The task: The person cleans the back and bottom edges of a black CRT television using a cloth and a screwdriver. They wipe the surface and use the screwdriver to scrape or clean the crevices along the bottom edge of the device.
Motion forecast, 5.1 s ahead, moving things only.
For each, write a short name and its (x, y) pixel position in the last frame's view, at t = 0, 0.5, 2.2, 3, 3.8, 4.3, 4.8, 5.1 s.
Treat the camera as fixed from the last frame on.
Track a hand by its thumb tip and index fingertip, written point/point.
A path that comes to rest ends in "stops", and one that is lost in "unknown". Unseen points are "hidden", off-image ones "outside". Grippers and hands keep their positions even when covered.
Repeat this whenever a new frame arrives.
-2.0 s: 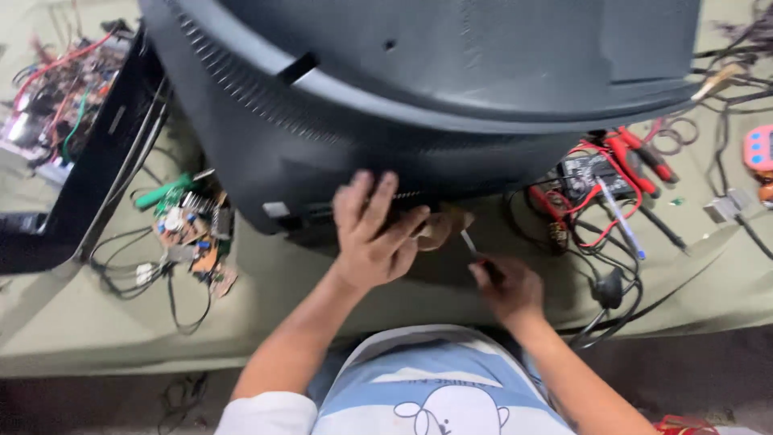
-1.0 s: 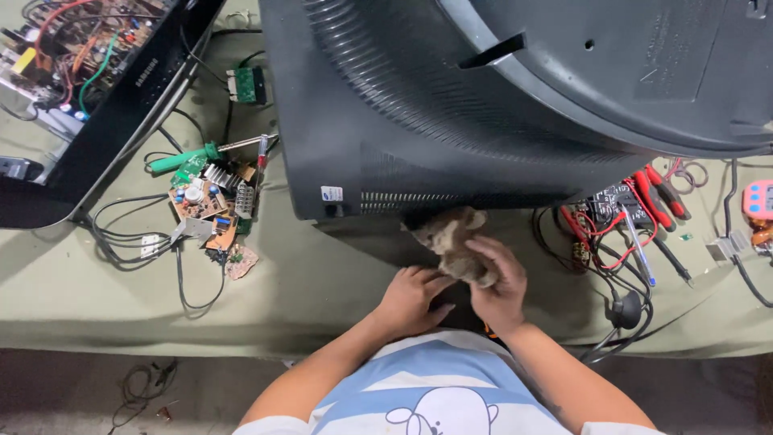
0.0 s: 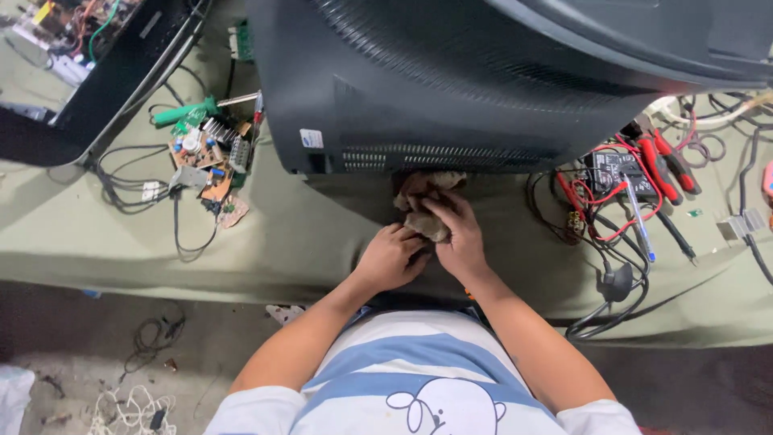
brown patterned cloth: (425, 205) (428, 211) (511, 172) (436, 210) (397, 205) stops
orange and black screwdriver: (467, 291) (467, 291) (467, 291) (463, 254) (517, 266) (543, 264) (515, 241) (504, 230)
left hand: (427, 259)/(424, 247) (422, 252)/(413, 247) (427, 235)/(428, 230) (401, 228)/(397, 210) (456, 210)/(461, 189) (463, 194)/(469, 177) stops
right hand: (437, 219)/(425, 202) (420, 226)/(417, 213) (487, 182)/(516, 152) (462, 252)/(466, 225) (490, 263)/(495, 247) (490, 237)/(495, 236) (485, 197)/(487, 191) (481, 185)/(480, 179)

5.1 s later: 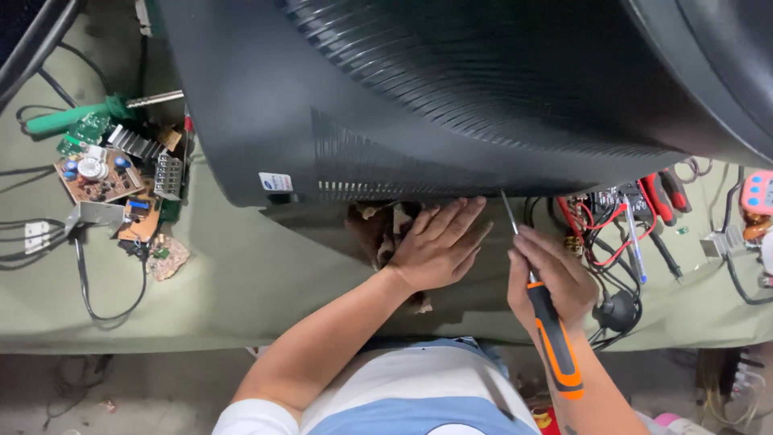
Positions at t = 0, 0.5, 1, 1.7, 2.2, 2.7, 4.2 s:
orange and black screwdriver: (543, 307) (537, 314) (533, 307) (562, 308) (578, 315) (517, 329) (597, 307)
left hand: (483, 245)/(492, 223) (483, 249)/(496, 228) (482, 246)/(498, 225) (483, 247)/(503, 228) (485, 256)/(502, 243) (477, 275)/(489, 277) (508, 251)/(523, 228)
right hand: (513, 248)/(513, 240) (512, 251)/(511, 245) (508, 246)/(511, 238) (536, 254)/(532, 244) (551, 263)/(543, 252) (498, 293)/(490, 276) (569, 277)/(578, 269)

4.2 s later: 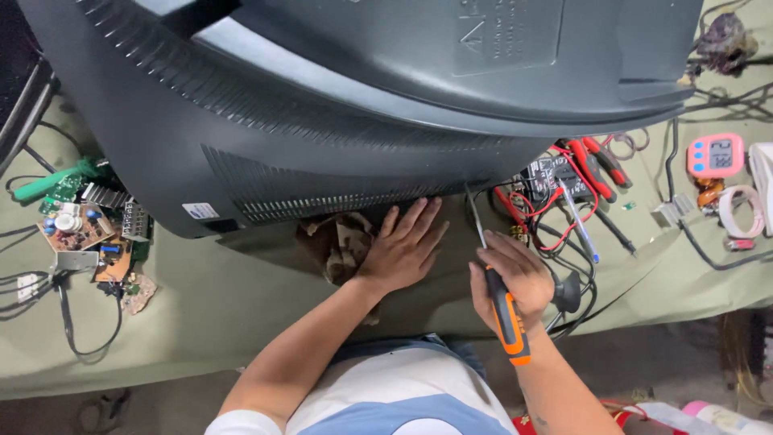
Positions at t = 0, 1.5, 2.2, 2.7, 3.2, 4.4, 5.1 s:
orange and black screwdriver: (496, 285) (496, 283) (498, 286) (515, 282) (592, 256) (569, 247) (540, 240)
left hand: (439, 248)/(447, 225) (439, 248)/(442, 227) (438, 248)/(443, 228) (438, 249)/(442, 230) (398, 175)/(394, 129) (387, 103)/(410, 96) (384, 115)/(411, 100)
right hand: (468, 261)/(475, 252) (472, 252)/(479, 246) (473, 257)/(479, 251) (491, 253)/(496, 236) (541, 218)/(555, 226) (511, 204)/(533, 219) (488, 198)/(499, 205)

